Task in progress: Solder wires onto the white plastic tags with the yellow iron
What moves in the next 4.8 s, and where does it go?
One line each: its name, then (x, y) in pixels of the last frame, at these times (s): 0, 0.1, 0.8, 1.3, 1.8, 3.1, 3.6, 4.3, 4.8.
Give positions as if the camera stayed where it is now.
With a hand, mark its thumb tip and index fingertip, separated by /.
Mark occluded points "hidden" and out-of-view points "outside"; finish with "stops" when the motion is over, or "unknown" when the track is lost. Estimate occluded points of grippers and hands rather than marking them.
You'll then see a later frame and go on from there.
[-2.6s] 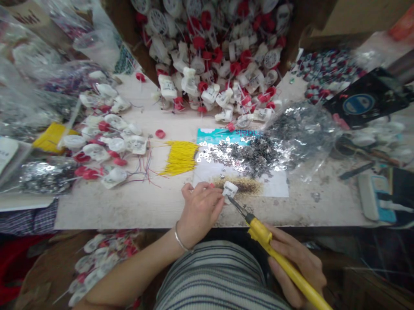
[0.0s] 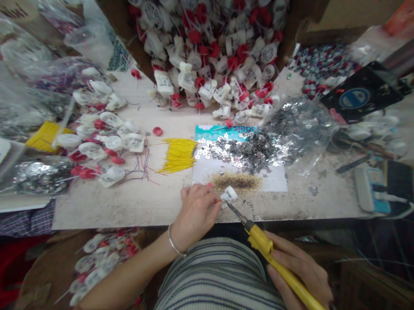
yellow soldering iron: (277, 262) (273, 259) (279, 256) (247, 206) (263, 207) (275, 206) (243, 180) (269, 203) (278, 235)
left hand: (220, 203)/(220, 206) (221, 202)/(221, 205) (221, 201)/(221, 206) (218, 202)/(219, 203) (221, 181)/(222, 184) (220, 181)/(219, 185) (219, 183)/(216, 188) (186, 157)/(187, 160) (226, 178)/(227, 182)
right hand: (273, 266)/(269, 254) (271, 265)/(265, 251) (275, 264)/(274, 247) (237, 202)/(239, 207) (253, 203)/(260, 191) (265, 206)/(266, 194) (239, 182)/(233, 178) (257, 198)/(266, 188) (269, 231)/(268, 220)

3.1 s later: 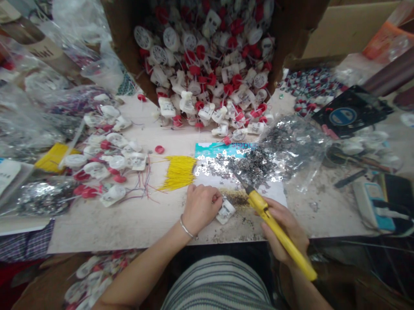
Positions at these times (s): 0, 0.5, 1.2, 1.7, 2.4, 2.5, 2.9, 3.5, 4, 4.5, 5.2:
yellow soldering iron: (274, 226) (242, 197) (268, 223) (280, 258) (276, 250) (269, 240) (266, 237) (275, 255) (273, 242) (249, 226) (247, 219)
short yellow wire: hidden hidden hidden (229, 196) (226, 195) (225, 195) (227, 194) (229, 194) (231, 194) (222, 201) (219, 193)
left hand: (220, 198)/(219, 203) (219, 201)/(216, 206) (186, 176)/(188, 178) (226, 195)/(226, 199) (227, 195)/(225, 197) (224, 196)/(222, 196) (222, 194)/(221, 198) (223, 194)/(222, 198) (227, 196)/(227, 200) (219, 205)/(222, 203) (222, 215)/(225, 215)
right hand: (265, 225)/(265, 214) (239, 200)/(232, 196) (257, 216)/(264, 207) (270, 253)/(268, 241) (266, 244)/(275, 231) (257, 235)/(260, 226) (257, 230)/(263, 219) (268, 249)/(263, 235) (260, 234)/(259, 236) (236, 221)/(239, 226) (225, 219)/(235, 217)

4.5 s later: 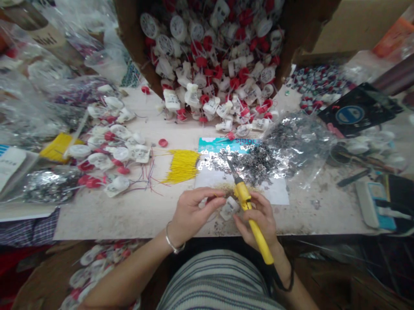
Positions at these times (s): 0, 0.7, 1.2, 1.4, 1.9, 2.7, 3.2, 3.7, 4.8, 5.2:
yellow soldering iron: (251, 220) (250, 213) (260, 223) (275, 256) (268, 266) (240, 214) (252, 222) (266, 211) (270, 214) (275, 217)
white plastic tag with red cap: (229, 208) (229, 201) (227, 203) (224, 201) (225, 201) (223, 203) (199, 219) hidden hidden hidden
left hand: (223, 198)/(226, 196) (224, 209)/(228, 209) (220, 211)/(224, 212) (217, 210)/(221, 213) (217, 210)/(220, 215) (219, 210)/(221, 216) (198, 233)/(202, 207) (153, 236)/(150, 217) (215, 180)/(215, 178) (249, 134)/(248, 121)
right hand: (238, 214)/(241, 219) (228, 212)/(238, 211) (248, 217)/(251, 217) (267, 250)/(262, 240) (270, 268)/(257, 254) (229, 210)/(228, 211) (237, 214)/(241, 223) (251, 202)/(257, 212) (256, 205)/(261, 214) (260, 206)/(264, 216)

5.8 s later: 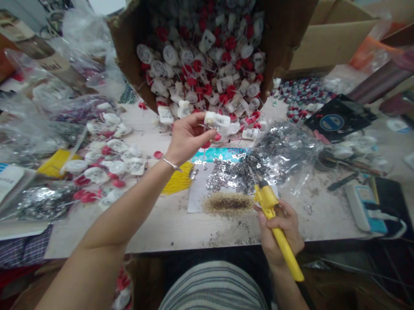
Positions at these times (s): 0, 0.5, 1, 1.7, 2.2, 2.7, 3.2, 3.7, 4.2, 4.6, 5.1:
yellow soldering iron: (277, 229) (273, 228) (265, 229) (244, 218) (230, 230) (249, 231) (252, 229) (246, 231) (235, 223) (251, 226) (249, 225)
white plastic tag with red cap: (217, 121) (197, 126) (186, 111) (221, 225) (211, 221) (211, 221) (211, 221) (211, 221) (217, 216) (221, 214) (222, 214)
left hand: (219, 133)/(218, 121) (192, 119)/(196, 128) (197, 129)/(191, 127) (222, 242)/(228, 243) (195, 236)/(200, 222) (175, 152)/(173, 152) (191, 160)/(192, 160) (190, 158)/(191, 158) (203, 201)/(201, 202) (212, 197)/(212, 198) (199, 204)/(201, 204)
right hand: (260, 216)/(265, 228) (256, 216)/(262, 228) (250, 219)/(256, 228) (228, 215)/(236, 219) (222, 225)/(221, 229) (236, 221)/(239, 228) (239, 219)/(243, 227) (233, 221)/(237, 229) (222, 217)/(225, 223) (235, 218)/(240, 223) (235, 218)/(240, 224)

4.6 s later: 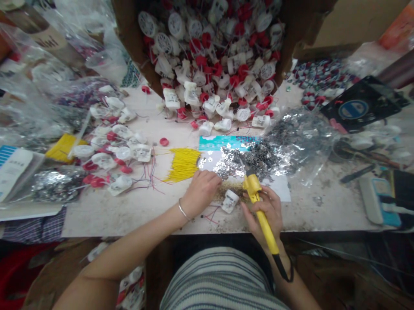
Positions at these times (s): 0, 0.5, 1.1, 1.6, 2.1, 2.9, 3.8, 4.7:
yellow soldering iron: (261, 214) (259, 214) (249, 210) (254, 214) (260, 213) (258, 220) (283, 269) (285, 242)
white plastic tag with red cap: (230, 201) (230, 202) (230, 201) (234, 202) (234, 203) (234, 203) (236, 201) (238, 204)
left hand: (219, 185)/(219, 186) (207, 191)/(208, 192) (219, 189)/(218, 189) (225, 187)/(226, 193) (214, 221)/(212, 226) (222, 212)/(226, 212) (228, 209)/(229, 215) (237, 218)/(233, 205)
right hand: (244, 206)/(250, 211) (244, 206)/(249, 212) (237, 204)/(241, 209) (239, 205)/(245, 212) (245, 205)/(250, 211) (244, 215)/(248, 217) (282, 272)/(274, 256) (269, 232)/(270, 233)

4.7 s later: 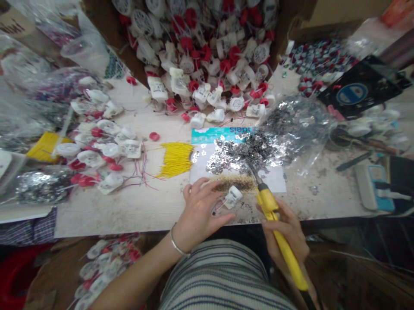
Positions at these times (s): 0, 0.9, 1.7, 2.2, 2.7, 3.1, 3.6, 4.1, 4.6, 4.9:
yellow soldering iron: (279, 233) (266, 235) (239, 221) (243, 181) (243, 189) (275, 222) (279, 241) (277, 240) (262, 216) (253, 212)
white plastic tag with red cap: (232, 197) (222, 208) (221, 207) (229, 206) stops
left hand: (231, 212)/(227, 198) (216, 186)/(216, 189) (217, 186)/(217, 190) (207, 178)/(207, 179) (182, 164)/(183, 164) (184, 160)/(187, 162) (228, 182)/(226, 188) (228, 183)/(226, 190) (225, 189)/(225, 190) (232, 192)/(234, 192)
right hand: (263, 224)/(264, 225) (259, 231)/(254, 217) (231, 215)/(232, 218) (242, 184)/(233, 178) (237, 189)/(232, 184) (262, 212)/(270, 203) (271, 235)/(271, 223) (271, 233)/(268, 222) (250, 208)/(250, 213) (237, 203)/(243, 213)

